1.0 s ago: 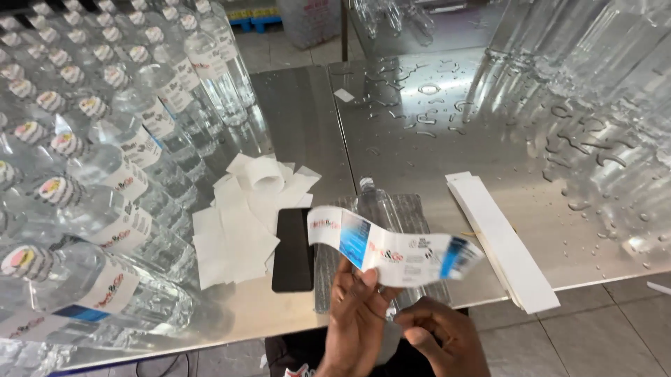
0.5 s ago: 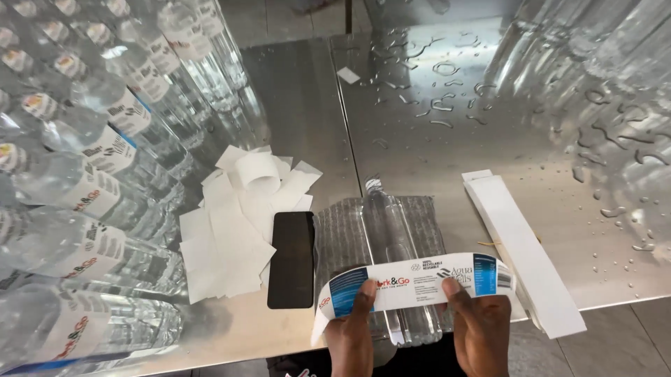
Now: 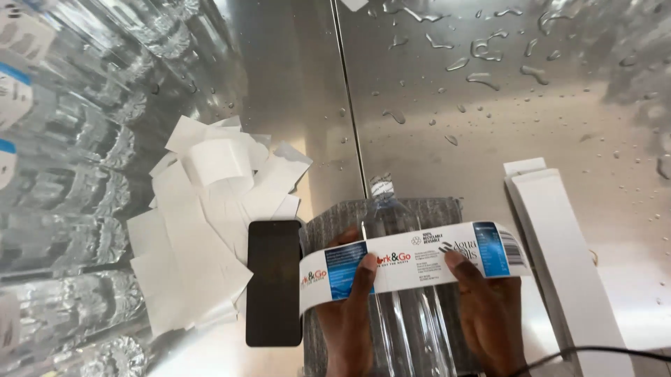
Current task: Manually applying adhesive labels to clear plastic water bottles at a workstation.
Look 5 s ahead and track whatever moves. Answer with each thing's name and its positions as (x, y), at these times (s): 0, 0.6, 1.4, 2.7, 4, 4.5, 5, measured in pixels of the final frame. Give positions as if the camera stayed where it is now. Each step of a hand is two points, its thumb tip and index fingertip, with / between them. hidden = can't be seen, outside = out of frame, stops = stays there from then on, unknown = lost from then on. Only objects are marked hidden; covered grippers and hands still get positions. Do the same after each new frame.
clear plastic water bottle: (404, 298) (411, 293) (466, 372) outside outside outside (492, 370)
white and blue printed adhesive label: (411, 261) (411, 255) (455, 365) outside outside outside (480, 356)
left hand: (371, 257)/(354, 234) (373, 249)/(361, 230) outside/(416, 337) outside/(355, 309) outside outside outside/(259, 333)
right hand: (451, 259)/(463, 241) (439, 252)/(441, 249) (497, 340)/(508, 314) outside/(475, 325) unknown

